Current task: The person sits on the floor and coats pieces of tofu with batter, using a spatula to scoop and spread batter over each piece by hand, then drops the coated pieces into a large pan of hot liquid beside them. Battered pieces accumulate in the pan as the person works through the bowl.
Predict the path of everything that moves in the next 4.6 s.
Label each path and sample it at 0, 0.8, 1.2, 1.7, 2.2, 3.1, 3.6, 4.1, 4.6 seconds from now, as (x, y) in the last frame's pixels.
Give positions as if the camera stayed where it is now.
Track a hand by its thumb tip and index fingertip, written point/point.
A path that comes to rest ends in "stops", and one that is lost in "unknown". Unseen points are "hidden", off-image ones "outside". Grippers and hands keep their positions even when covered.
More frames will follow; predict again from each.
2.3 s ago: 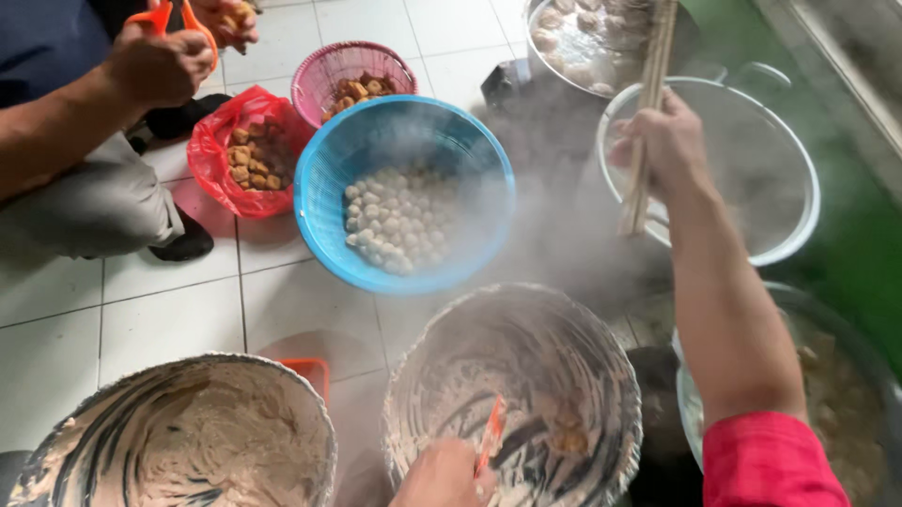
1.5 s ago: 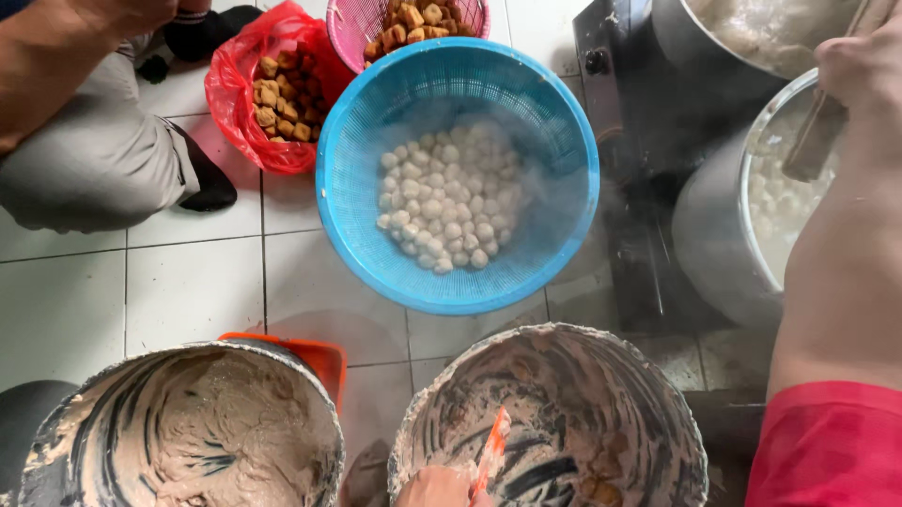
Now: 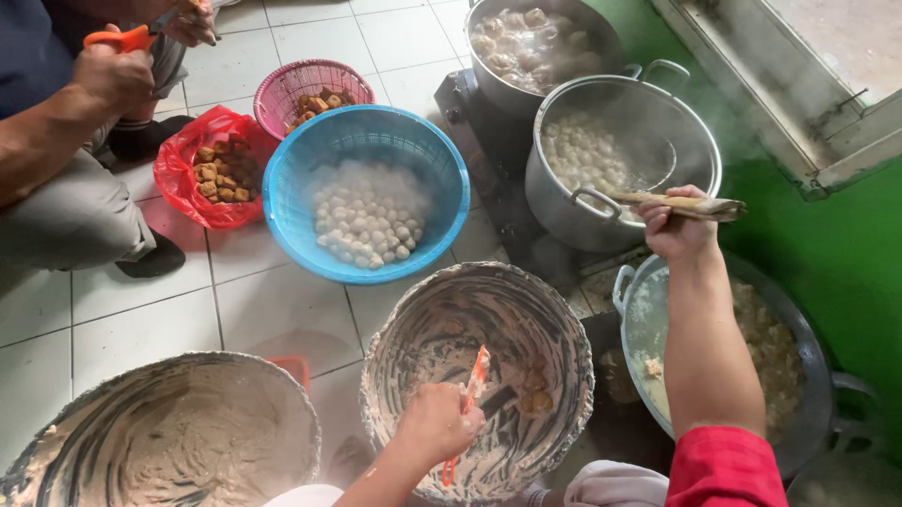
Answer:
wire skimmer with bamboo handle: (641, 199) (668, 194) (524, 194) (431, 188) (675, 141) (676, 196) (651, 200) (661, 180) (537, 181)
scoop of boiled meatballs: (585, 152) (620, 123) (463, 121) (358, 221) hidden hidden hidden hidden hidden
scoop of boiled meatballs: hidden hidden hidden hidden hidden hidden (591, 156) (622, 131) (479, 120)
right hand: (669, 175)/(629, 184) (734, 226)/(674, 218) (615, 241)/(554, 231) (470, 285)/(464, 232) (651, 256)/(675, 195) (645, 189)/(648, 198) (673, 174)/(636, 184) (713, 193)/(658, 193) (589, 237)/(550, 236)

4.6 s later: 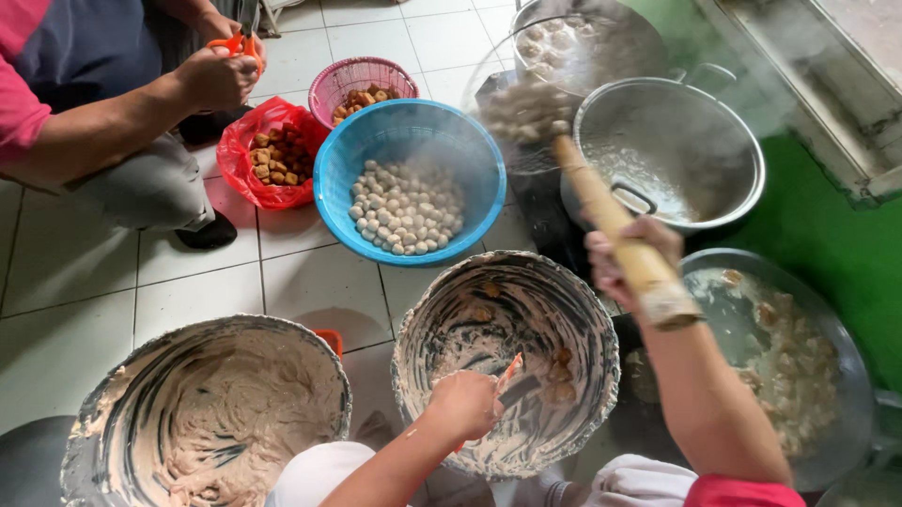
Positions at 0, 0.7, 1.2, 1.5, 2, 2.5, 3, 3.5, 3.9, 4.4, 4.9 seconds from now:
wire skimmer with bamboo handle: (578, 166) (664, 222) outside outside outside outside outside hidden hidden hidden hidden
orange plastic spatula: (502, 380) (485, 389) (464, 388) (485, 383) (514, 382) (522, 388) (556, 364) (591, 365) (568, 374) (504, 401) (516, 438)
fried tofu piece: hidden hidden hidden hidden hidden hidden hidden hidden (472, 320) (459, 351) (452, 391)
left hand: (493, 409)/(481, 406) (481, 402)/(469, 400) (467, 399)/(456, 391) (488, 394)/(471, 392) (513, 395)/(515, 393) (518, 404)/(523, 402) (562, 382)/(565, 380) (586, 399)/(582, 381) (490, 326)/(482, 318) (471, 345)/(463, 333) (459, 393)/(459, 378)
right hand: (625, 226)/(586, 225) (659, 378)/(674, 292) outside outside outside outside outside (590, 371)/(588, 374) (583, 385)/(579, 371) (484, 407)/(494, 410) (519, 440)/(511, 440)

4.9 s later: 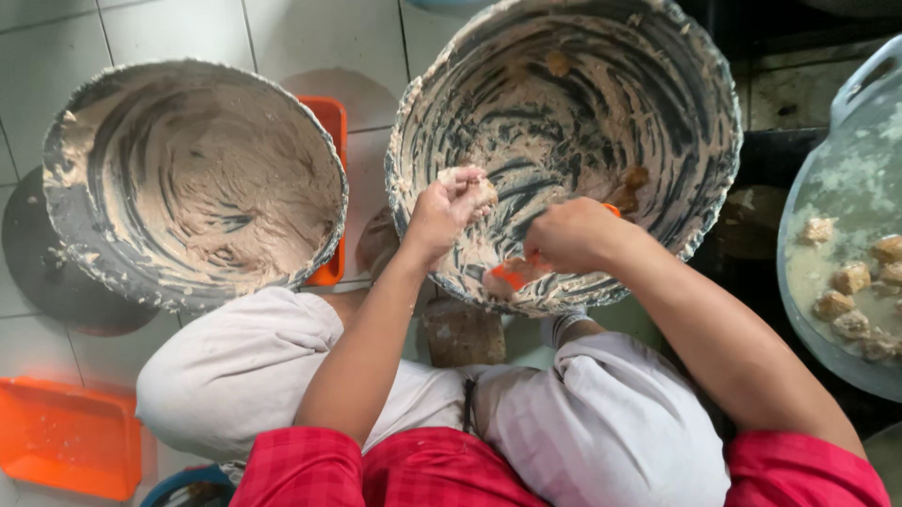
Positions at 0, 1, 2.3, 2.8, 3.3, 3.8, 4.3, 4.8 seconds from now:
orange plastic spatula: (543, 258) (624, 177) (625, 196) (631, 187) (632, 193) (643, 212) (688, 232) (676, 233)
fried tofu piece: (474, 189) (566, 210) (574, 220) (586, 218) (586, 210) (585, 195) (584, 197) (593, 201)
left hand: (482, 193)/(486, 173) (571, 211)/(569, 195) (580, 218)/(576, 219) (584, 213)/(587, 214) (581, 212)/(582, 202) (587, 205)/(592, 197) (551, 189)/(565, 182) (569, 198)/(581, 190)
right hand: (545, 260)/(536, 258) (602, 214)/(622, 187) (601, 231)/(637, 204) (612, 219)/(635, 203) (614, 223)/(638, 210) (658, 250)/(664, 221) (698, 259)/(695, 230) (692, 258)/(700, 232)

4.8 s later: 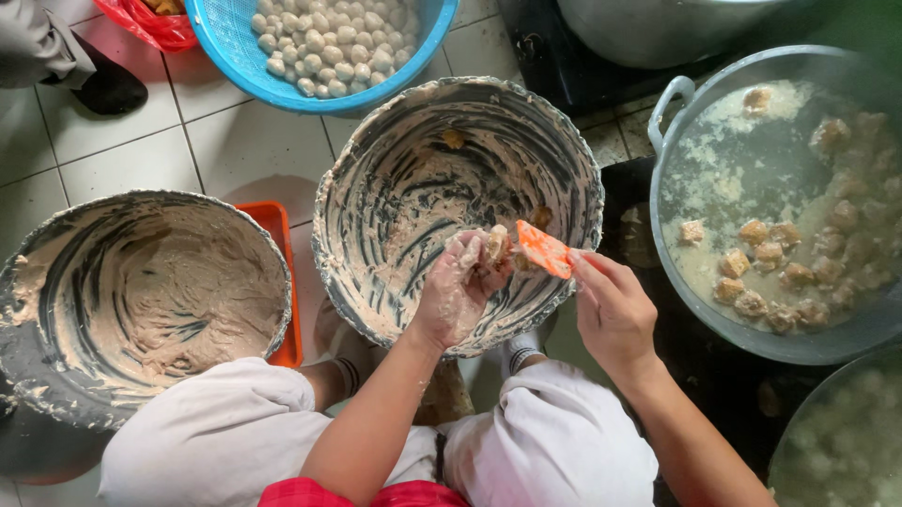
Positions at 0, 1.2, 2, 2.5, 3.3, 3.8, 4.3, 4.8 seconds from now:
orange plastic spatula: (561, 259) (572, 254) (604, 301) (670, 342) (501, 261) (415, 265) (474, 283) (508, 225)
fried tofu piece: (495, 246) (458, 245) (525, 218) hidden hidden hidden hidden (789, 160)
fried tofu piece: (452, 138) (452, 138) (452, 138) (452, 138) (425, 194) (370, 235) (399, 240) (487, 261)
left hand: (473, 248)/(483, 240) (436, 246)/(447, 236) (519, 214)/(523, 203) (509, 158)/(502, 146) (429, 181)/(428, 184) (372, 243)/(367, 222) (397, 240)/(400, 235) (495, 273)/(482, 245)
right hand: (582, 277)/(576, 254) (583, 274)/(581, 251) (608, 324)/(610, 303) (662, 363)/(669, 346) (487, 264)/(485, 265) (409, 264)/(396, 267) (490, 286)/(470, 275) (503, 259)/(512, 228)

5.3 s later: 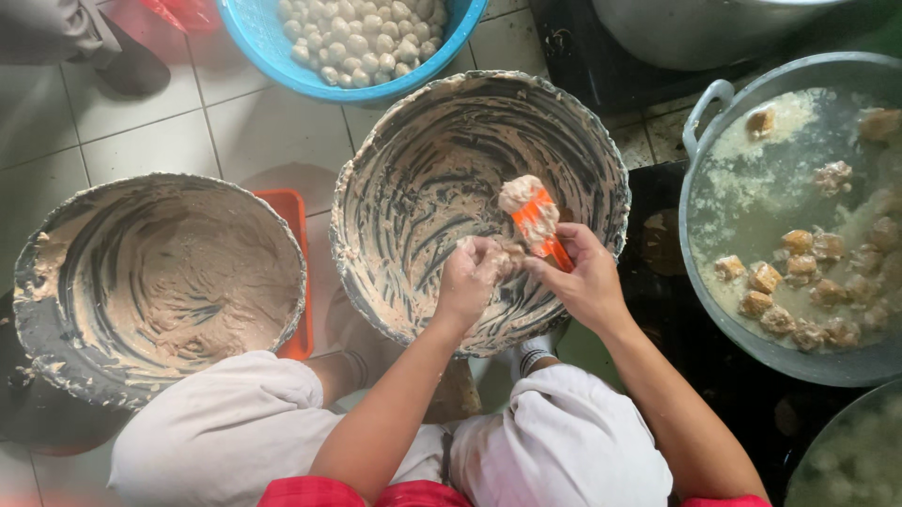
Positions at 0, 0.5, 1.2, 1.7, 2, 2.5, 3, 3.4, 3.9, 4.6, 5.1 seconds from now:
orange plastic spatula: (541, 230) (555, 256) (588, 257) (543, 263) (559, 263) (584, 249) (533, 279) (505, 302) (547, 260) (567, 259) (604, 271)
fried tofu piece: (505, 258) (504, 248) (509, 244) (493, 263) (487, 262) (487, 260) (458, 252) (440, 252) (480, 261) (499, 254) (519, 255)
left hand: (500, 252)/(501, 249) (510, 244)/(511, 235) (498, 257)/(499, 236) (487, 258)/(500, 245) (473, 254)/(502, 249) (469, 258)/(489, 239) (462, 266)/(445, 248) (437, 260)/(434, 256) (472, 260)/(474, 258) (488, 256)/(485, 252) (497, 253)/(498, 245)
right hand: (534, 260)/(544, 234) (577, 278)/(571, 258) (613, 278)/(609, 258) (566, 279)/(553, 255) (572, 275)/(555, 259) (603, 261)/(586, 242) (529, 287)/(526, 288) (499, 319)/(501, 317) (558, 275)/(540, 260) (592, 271)/(577, 256) (614, 287)/(603, 264)

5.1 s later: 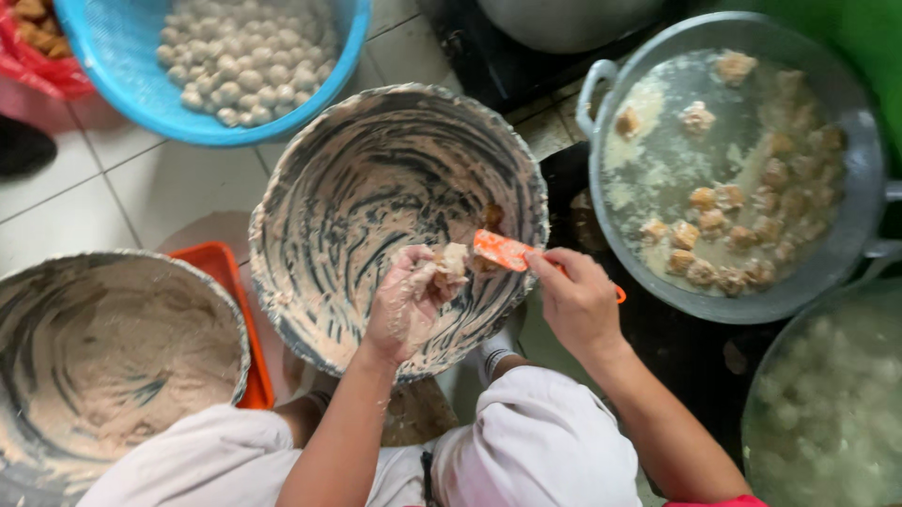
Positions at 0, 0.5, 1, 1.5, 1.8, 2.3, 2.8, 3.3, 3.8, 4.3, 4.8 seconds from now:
orange plastic spatula: (533, 262) (558, 295) (612, 299) (479, 236) (447, 238) (403, 306) (442, 302) (453, 242) (486, 249) (493, 265) (511, 272)
fried tofu piece: (450, 263) (612, 164) (635, 206) stops
fried tofu piece: hidden (494, 238) (493, 247) (383, 252) (326, 277) (323, 312) (362, 307) (424, 278) (433, 261) stops
left hand: (427, 266)/(428, 257) (574, 148)/(567, 117) (490, 263)/(493, 257) (395, 260)/(388, 238) (338, 284)/(328, 279) (337, 295)/(328, 310) (366, 295)/(370, 301) (428, 276)/(424, 279) (440, 267)/(438, 269) (456, 265)/(457, 266) (424, 266)/(426, 258)
right hand: (546, 275)/(530, 256) (572, 318)/(570, 296) (616, 314)/(625, 294) (467, 238)/(476, 236) (428, 242)/(435, 243) (391, 327)/(405, 309) (436, 323)/(442, 314) (461, 285)/(461, 252) (493, 273)/(494, 253) (511, 285)/(505, 265) (530, 281)/(508, 266)

